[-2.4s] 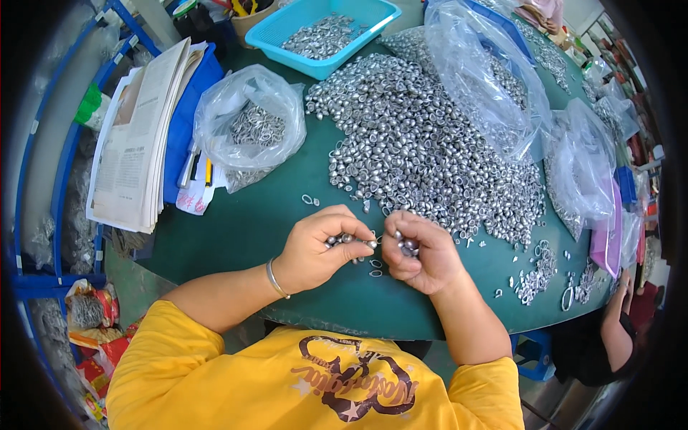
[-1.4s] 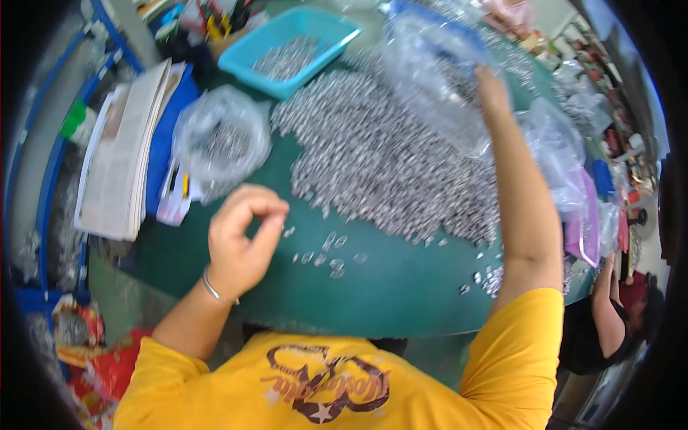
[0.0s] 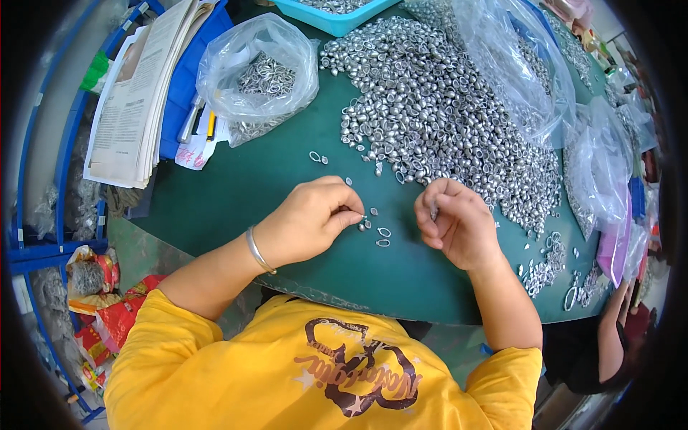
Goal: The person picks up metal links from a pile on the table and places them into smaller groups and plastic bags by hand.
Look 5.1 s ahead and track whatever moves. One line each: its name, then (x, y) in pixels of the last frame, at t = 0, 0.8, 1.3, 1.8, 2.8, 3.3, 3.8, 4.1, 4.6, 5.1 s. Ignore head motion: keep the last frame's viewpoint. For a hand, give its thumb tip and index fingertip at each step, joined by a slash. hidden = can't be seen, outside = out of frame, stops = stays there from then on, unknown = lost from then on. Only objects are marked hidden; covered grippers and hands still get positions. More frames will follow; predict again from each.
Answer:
small bunch of oval metal links: hidden (363, 226) (333, 161) (395, 159) (398, 168) (394, 158) (388, 151) (384, 147) (388, 147) (391, 151)
left hand: (356, 218)/(356, 213) (379, 234)/(376, 229) (333, 162)/(327, 156) (387, 163)/(391, 154) (397, 167)/(404, 166) (384, 162)/(389, 157) (395, 149)/(397, 145) (383, 152)/(384, 148) (377, 143)/(390, 141) (381, 147)/(391, 135)
right hand: (438, 195)/(428, 199) (407, 183)/(410, 174) (417, 165)/(418, 158) (433, 189)/(430, 180) (421, 199)/(423, 195) (447, 177)/(440, 177) (421, 178)/(420, 177) (449, 171)/(444, 171) (427, 172)/(421, 144) (438, 186)/(430, 170)

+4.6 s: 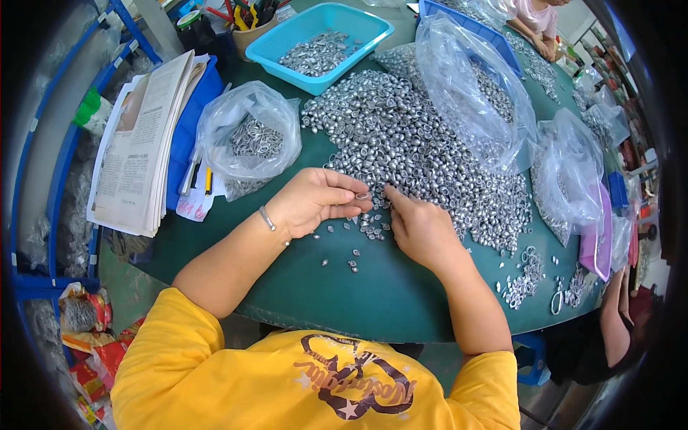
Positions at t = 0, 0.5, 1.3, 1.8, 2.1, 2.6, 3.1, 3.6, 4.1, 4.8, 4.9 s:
small bunch of oval metal links: (362, 196) (365, 198) (364, 217) (371, 230) (376, 239) (383, 254) hidden hidden hidden hidden hidden
left hand: (352, 193)/(364, 189) (356, 196)/(364, 185) (359, 220)/(360, 213) (370, 215)/(371, 211) (373, 216)/(374, 214) (386, 219)/(397, 229) (241, 106)/(247, 108) (339, 226)/(347, 220) (353, 235)/(366, 225) (359, 247)/(367, 237) (359, 248)/(368, 239)
right hand: (399, 212)/(392, 189) (409, 223)/(401, 211) (389, 222)/(383, 211) (404, 207)/(405, 203) (399, 209)/(398, 206) (395, 236)/(396, 237) (432, 212)/(432, 206) (377, 284)/(370, 242) (403, 249)/(405, 244) (397, 243)/(395, 234) (397, 243)/(395, 236)

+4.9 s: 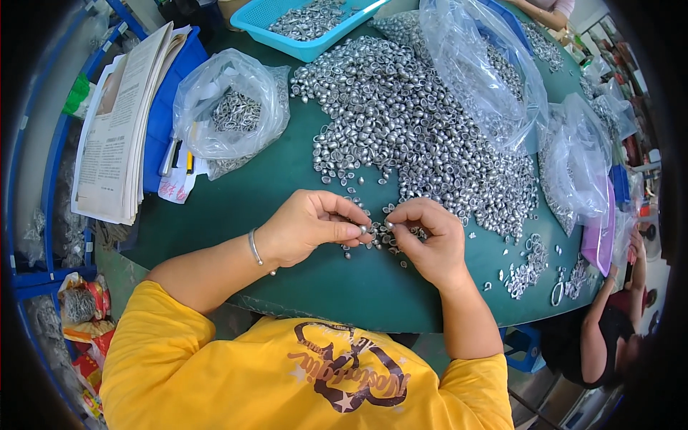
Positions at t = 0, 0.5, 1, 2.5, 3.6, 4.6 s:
small bunch of domed silver pieces: (362, 229) (345, 199) (357, 212) hidden (368, 216) (335, 69)
left hand: (355, 230)/(364, 220) (339, 199)/(347, 188) (347, 209)/(356, 202) (340, 184)/(342, 183) (357, 218)/(359, 215) (316, 44)/(346, 49)
right hand: (397, 225)/(395, 218) (386, 233)/(382, 226) (373, 235)/(377, 230) (383, 174)/(381, 173) (378, 211)/(367, 205) (420, 190)/(420, 180)

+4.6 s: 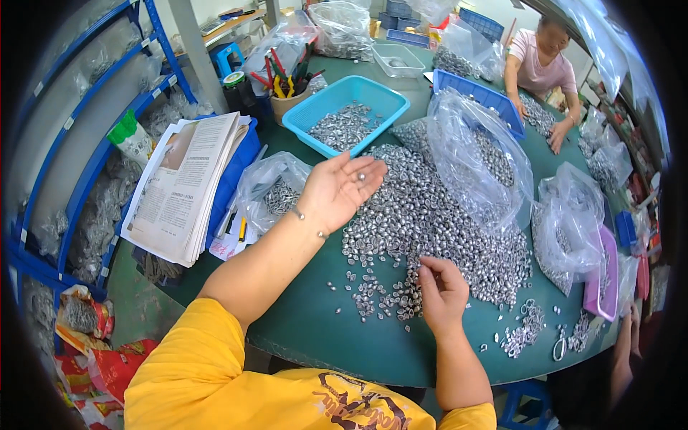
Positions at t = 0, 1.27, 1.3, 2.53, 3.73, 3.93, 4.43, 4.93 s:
small bunch of domed silver pieces: (361, 176) (381, 361) (381, 363) (383, 363) (372, 351) stops
left hand: (348, 156)/(370, 160) (380, 356)/(391, 356) (380, 358)/(391, 359) (383, 362)/(392, 363) unknown
right hand: (423, 270)/(422, 262) (422, 327)/(422, 320) (419, 326)/(419, 320) (411, 315)/(418, 315) (410, 300)/(409, 295) (424, 302)/(420, 299) (396, 309)/(388, 299) (384, 289)/(383, 287)

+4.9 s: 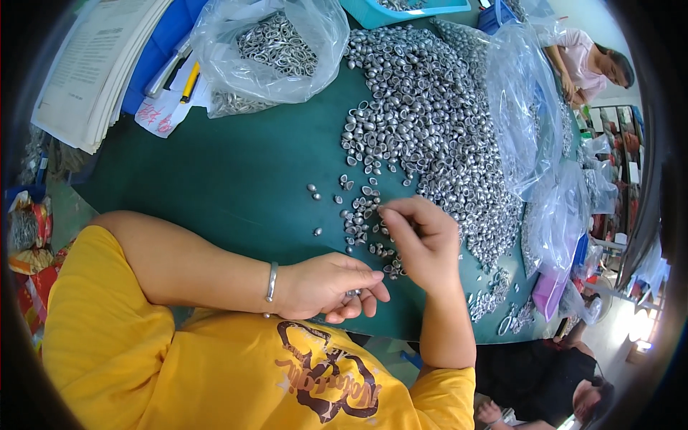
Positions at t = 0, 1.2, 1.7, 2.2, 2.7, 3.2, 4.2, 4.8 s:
small bunch of domed silver pieces: (353, 292) hidden (356, 294) (471, 380) hidden hidden hidden hidden
handful of domed silver pieces: hidden hidden (426, 227) hidden hidden hidden hidden (362, 199)
right hand: (388, 215)/(386, 210) (373, 218)/(380, 215) (425, 228)/(428, 220) (365, 193)/(365, 187) (362, 180)/(363, 175) (368, 178)/(367, 171) (368, 185)/(368, 178) (364, 201)/(365, 192)

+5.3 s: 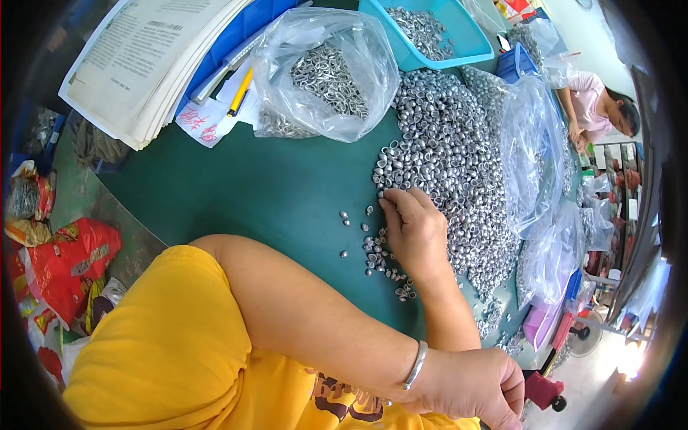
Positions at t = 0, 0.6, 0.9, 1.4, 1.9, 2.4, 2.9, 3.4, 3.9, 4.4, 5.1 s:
small bunch of domed silver pieces: hidden hidden (340, 193) (346, 184) (352, 176) (344, 187) (333, 193) (335, 197) (368, 217) (370, 214) (363, 205)
handful of domed silver pieces: hidden hidden hidden hidden hidden hidden (383, 239) (397, 240) (410, 242) (426, 256) (431, 220)
left hand: outside/(511, 424) (488, 386)/(481, 381) (359, 209)/(359, 203) (369, 168)/(366, 161) (350, 182)/(357, 172) (341, 186)/(348, 179) (346, 208)/(354, 197) (349, 214)/(353, 202) (363, 213)/(367, 214) (364, 208)/(368, 211) (383, 188)/(387, 181)
right hand: (389, 202)/(392, 196) (436, 216)/(431, 221) (391, 196)/(397, 197) (383, 197)/(383, 194) (376, 208)/(377, 203) (365, 209)/(365, 206) (385, 238)/(379, 229) (399, 186)/(401, 185) (410, 207)/(399, 221) (431, 232)/(428, 240) (409, 208)/(409, 201)

